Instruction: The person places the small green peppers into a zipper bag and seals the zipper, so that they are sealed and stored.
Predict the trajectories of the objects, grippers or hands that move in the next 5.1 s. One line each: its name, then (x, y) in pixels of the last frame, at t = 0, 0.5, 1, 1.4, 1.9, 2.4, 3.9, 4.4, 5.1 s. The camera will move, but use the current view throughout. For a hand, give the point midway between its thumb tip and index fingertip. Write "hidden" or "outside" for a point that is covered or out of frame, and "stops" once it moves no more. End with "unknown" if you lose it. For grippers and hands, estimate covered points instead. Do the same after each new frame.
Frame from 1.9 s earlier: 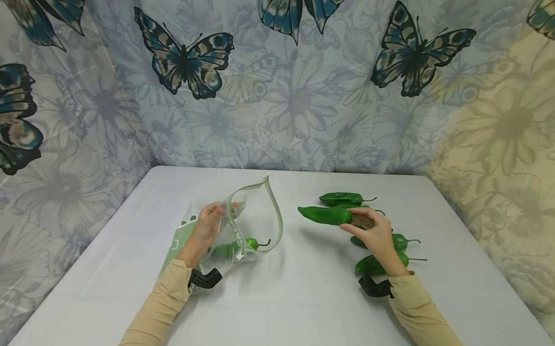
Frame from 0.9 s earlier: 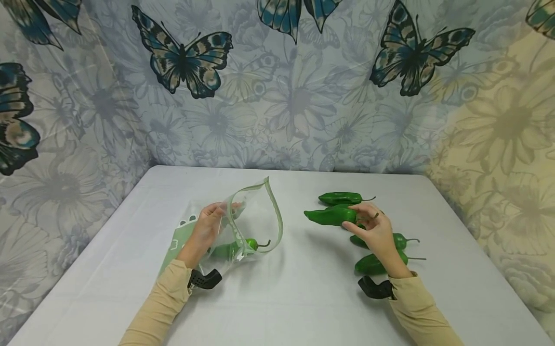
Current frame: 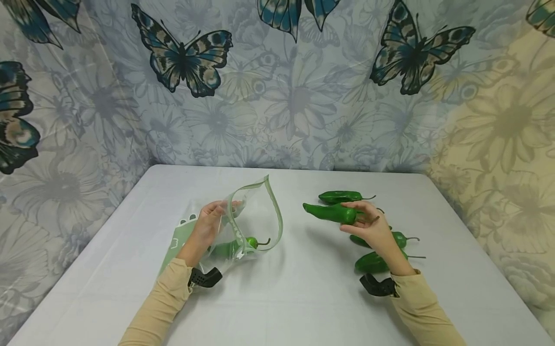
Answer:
slender green pepper: (333, 213) (330, 215) (328, 208) (325, 204) (316, 200) (315, 202) (297, 213) (292, 217) (285, 218)
right hand: (352, 217) (353, 216) (346, 203) (342, 198) (333, 194) (332, 196) (316, 209) (311, 212) (308, 215)

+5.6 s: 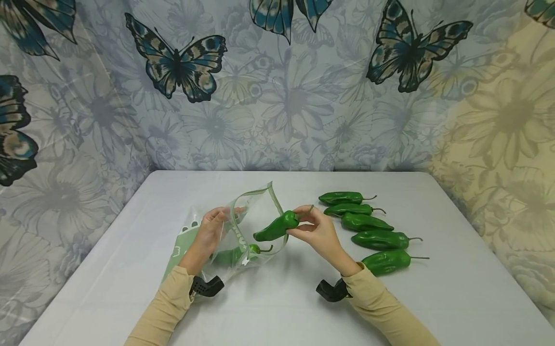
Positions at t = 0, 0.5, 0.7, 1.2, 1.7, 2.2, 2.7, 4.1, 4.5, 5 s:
slender green pepper: (278, 227) (277, 229) (276, 230) (274, 231) (273, 231) (273, 232) (271, 233) (263, 239) (257, 240) (248, 240)
right hand: (298, 223) (296, 224) (296, 225) (294, 226) (294, 226) (294, 227) (293, 227) (300, 225) (296, 229) (289, 231)

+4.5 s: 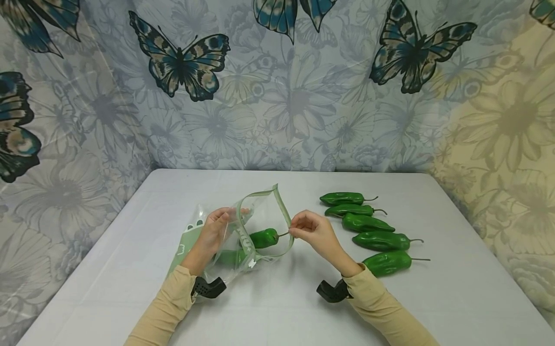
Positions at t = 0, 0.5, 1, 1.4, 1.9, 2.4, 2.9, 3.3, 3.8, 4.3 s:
slender green pepper: (258, 239) (250, 240) (248, 240) (243, 242) stops
right hand: (298, 229) (291, 231) (290, 231) (291, 230) (293, 230) (296, 227) (303, 228) (308, 229) (326, 226) (343, 226)

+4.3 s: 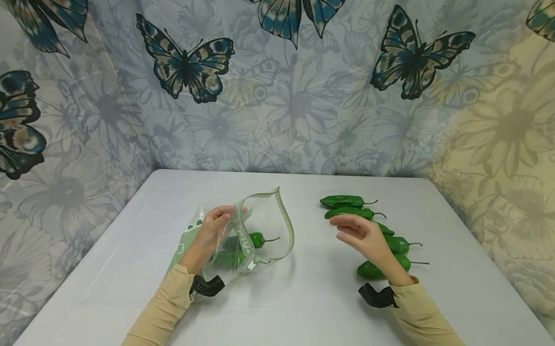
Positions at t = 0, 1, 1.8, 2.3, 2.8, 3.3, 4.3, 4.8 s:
right hand: (344, 228) (376, 220) (386, 231) (389, 243) (393, 247) (398, 251) (408, 261) (405, 265)

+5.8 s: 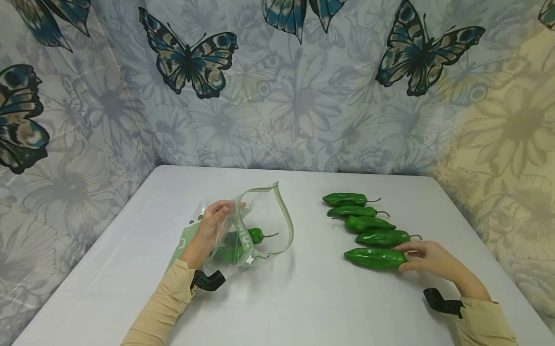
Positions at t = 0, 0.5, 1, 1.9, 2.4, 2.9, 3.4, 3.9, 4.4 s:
plump green pepper: (376, 259) (378, 256) (381, 252) (391, 252) (395, 250) (400, 251) (398, 252) (396, 251) (395, 244)
right hand: (405, 260) (409, 253) (411, 248) (417, 241) (419, 240) (417, 239) (412, 242) (411, 238) (415, 238)

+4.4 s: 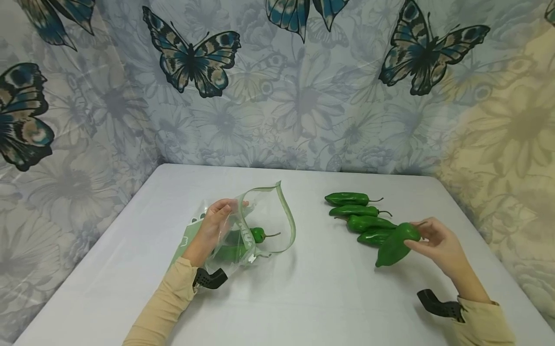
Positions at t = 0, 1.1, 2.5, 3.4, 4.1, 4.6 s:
plump green pepper: (397, 244) (384, 233) (357, 224) (342, 218) (321, 208) (314, 203)
right hand: (417, 238) (405, 231) (376, 220) (363, 213) (342, 205) (334, 198)

